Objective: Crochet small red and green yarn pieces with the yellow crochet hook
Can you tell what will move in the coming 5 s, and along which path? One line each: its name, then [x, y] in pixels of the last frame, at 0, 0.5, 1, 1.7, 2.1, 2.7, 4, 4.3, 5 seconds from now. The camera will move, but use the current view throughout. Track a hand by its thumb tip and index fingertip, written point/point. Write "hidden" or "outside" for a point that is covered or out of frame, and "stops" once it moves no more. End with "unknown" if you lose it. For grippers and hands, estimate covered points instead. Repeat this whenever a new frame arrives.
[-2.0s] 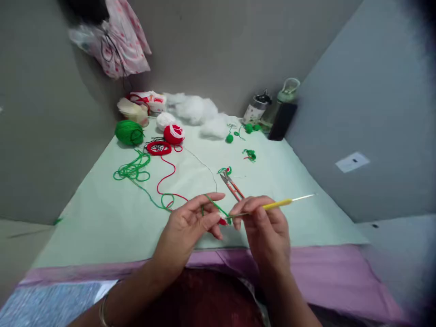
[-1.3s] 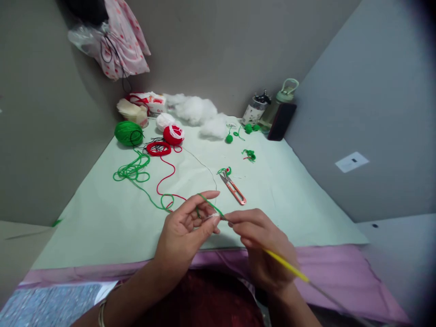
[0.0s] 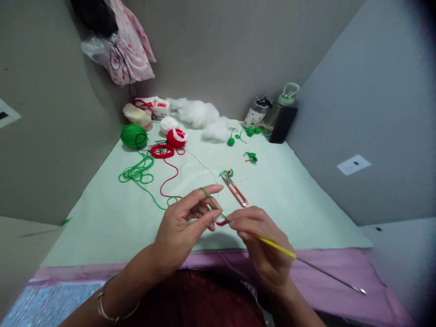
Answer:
yellow crochet hook: [275, 246] [273, 261] [278, 254] [240, 255] [260, 213] [259, 203] [282, 232] [277, 259] [280, 247]
small red, white and green crochet piece: [221, 221] [223, 219] [219, 226] [217, 221] [225, 220] [214, 230] [223, 221] [221, 217] [220, 214]
left hand: [222, 210]/[223, 189] [225, 221]/[224, 196] [222, 217]/[221, 190] [225, 212]/[221, 187] [226, 217]/[224, 193] [219, 227]/[231, 199] [225, 218]/[223, 197] [224, 217]/[221, 196] [225, 213]/[212, 184]
right hand: [240, 229]/[228, 228] [237, 231]/[225, 225] [242, 235]/[230, 228] [222, 226]/[216, 217] [239, 210]/[232, 211] [249, 203]/[241, 209] [250, 226]/[241, 225] [238, 235]/[225, 230] [243, 230]/[235, 222]

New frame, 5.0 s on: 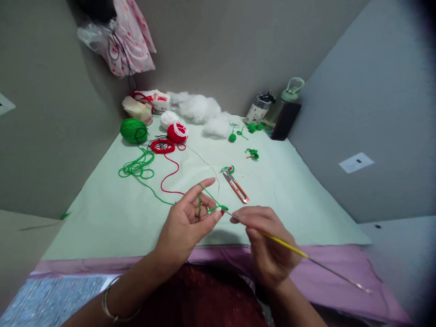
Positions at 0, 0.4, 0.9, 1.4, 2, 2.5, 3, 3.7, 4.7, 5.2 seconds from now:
yellow crochet hook: [283, 243] [253, 270] [282, 212] [249, 257] [264, 209] [279, 205] [280, 251] [264, 269] [281, 219] [233, 257]
small red, white and green crochet piece: [222, 211] [227, 218] [225, 219] [220, 211] [226, 216] [221, 218] [217, 211] [218, 214] [219, 220] [214, 215]
left hand: [227, 209]/[214, 181] [232, 214]/[232, 197] [229, 220]/[225, 190] [228, 209]/[231, 192] [224, 211]/[226, 194] [222, 209]/[223, 194] [222, 211]/[217, 187] [220, 201]/[215, 185] [221, 210]/[218, 188] [224, 209]/[221, 189]
right hand: [246, 227]/[238, 219] [229, 237]/[225, 228] [259, 214]/[249, 217] [228, 223]/[220, 216] [241, 205]/[235, 204] [254, 205]/[244, 209] [244, 229]/[231, 223] [231, 231]/[221, 221] [254, 217]/[244, 216] [219, 223]/[214, 214]

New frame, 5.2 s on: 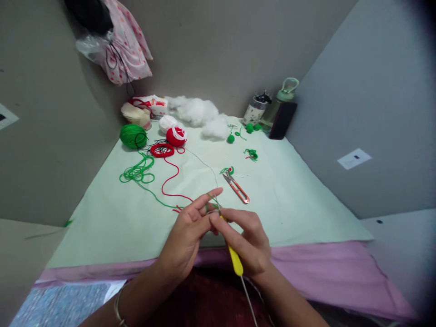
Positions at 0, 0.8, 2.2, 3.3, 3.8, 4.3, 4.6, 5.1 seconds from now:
yellow crochet hook: [234, 257] [262, 214] [255, 231] [225, 250] [217, 227] [211, 211] [211, 209] [214, 214]
small red, white and green crochet piece: [215, 216] [225, 218] [224, 216] [207, 203] [214, 205] [206, 194] [206, 192] [210, 195]
red thread snips: [236, 187] [236, 187] [236, 187] [236, 187] [236, 187] [236, 187] [232, 180] [229, 195]
left hand: [224, 210]/[221, 191] [230, 219]/[226, 198] [223, 210]/[220, 188] [213, 201]/[210, 187] [217, 194]/[212, 183] [211, 187]/[208, 180] [209, 184]/[206, 177] [214, 186]/[209, 178]
right hand: [220, 224]/[214, 215] [237, 211]/[232, 209] [225, 216]/[229, 214] [218, 229]/[202, 212] [216, 197]/[215, 200] [228, 186]/[226, 186] [238, 187]/[234, 190] [229, 200]/[220, 204]

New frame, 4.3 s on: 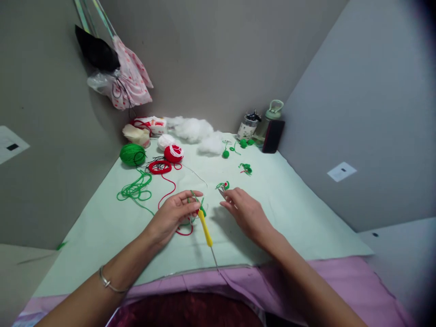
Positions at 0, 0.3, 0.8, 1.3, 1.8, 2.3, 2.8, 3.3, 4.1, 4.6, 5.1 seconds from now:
yellow crochet hook: [206, 229] [205, 227] [208, 232] [211, 238] [209, 244] [209, 249] [208, 249] [215, 233] [212, 225] [216, 232] [242, 235]
small red, white and green crochet piece: [201, 211] [201, 209] [204, 213] [206, 218] [206, 220] [205, 223] [203, 223] [200, 211] [197, 212] [201, 215] [213, 234]
red thread snips: [223, 194] [227, 195] [221, 213] [216, 212] [218, 214] [216, 214] [219, 210] [216, 212] [216, 215] [245, 193] [245, 193]
left hand: [205, 205]/[203, 197] [203, 201]/[201, 194] [207, 203]/[203, 195] [208, 209]/[204, 199] [209, 213]/[204, 206] [208, 218]/[203, 210] [206, 216]/[201, 208] [204, 207]/[194, 198] [202, 211]/[193, 201] [200, 211]/[194, 204] [218, 223]/[210, 206]
right hand: [222, 202]/[221, 202] [233, 202]/[230, 205] [222, 217]/[215, 221] [215, 215]/[208, 219] [215, 217]/[210, 221] [215, 218]/[211, 221] [217, 214]/[213, 218] [216, 217]/[213, 211] [218, 219]/[218, 219] [220, 224]/[217, 200] [213, 229]/[211, 229]

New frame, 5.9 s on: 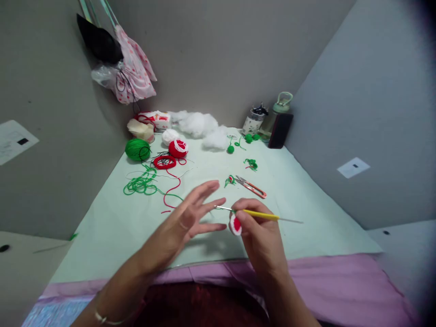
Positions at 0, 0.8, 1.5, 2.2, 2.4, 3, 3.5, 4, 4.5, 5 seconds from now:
yellow crochet hook: [260, 215] [254, 228] [257, 215] [263, 219] [264, 238] [268, 242] [254, 231] [257, 222] [266, 213] [270, 255]
small red, white and green crochet piece: [236, 224] [222, 218] [230, 220] [235, 224] [230, 216] [231, 229] [223, 222] [222, 222] [222, 225] [218, 224]
left hand: [195, 195]/[218, 182] [227, 215]/[224, 198] unknown
right hand: [235, 210]/[236, 210] [226, 215]/[228, 215] [236, 214]/[239, 213] [241, 218]/[244, 217] [239, 217]/[245, 220] [237, 230]/[241, 230] [230, 221]/[224, 215] [230, 219]/[229, 217] [245, 212]/[237, 218] [235, 234]/[221, 233]

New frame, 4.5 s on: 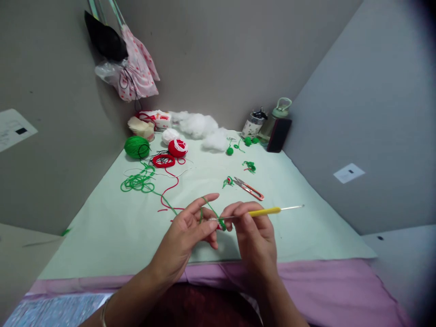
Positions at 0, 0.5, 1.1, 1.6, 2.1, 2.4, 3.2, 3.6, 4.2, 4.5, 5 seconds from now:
yellow crochet hook: [264, 212] [267, 254] [260, 233] [262, 221] [261, 212] [273, 235] [256, 239] [258, 223] [267, 216] [260, 267] [255, 222]
small red, white and green crochet piece: [220, 223] [216, 222] [220, 224] [213, 222] [219, 226] [215, 224] [218, 225] [218, 224] [216, 224] [211, 222] [218, 226]
left hand: [222, 219]/[219, 195] [220, 218]/[215, 196] [223, 219]/[219, 198] [221, 218]/[219, 200] [221, 219]/[220, 204] [217, 219]/[217, 205] [223, 220]/[219, 199] [222, 220]/[221, 201] [218, 219]/[219, 205] [219, 220]/[217, 201] [219, 218]/[217, 198]
right hand: [243, 211]/[235, 217] [233, 232]/[218, 231] [232, 222]/[224, 221] [237, 220]/[230, 221] [244, 210]/[236, 217] [242, 228]/[231, 229] [224, 225]/[216, 220] [234, 217]/[226, 219] [244, 216]/[233, 219] [227, 237]/[216, 229] [234, 216]/[224, 219]

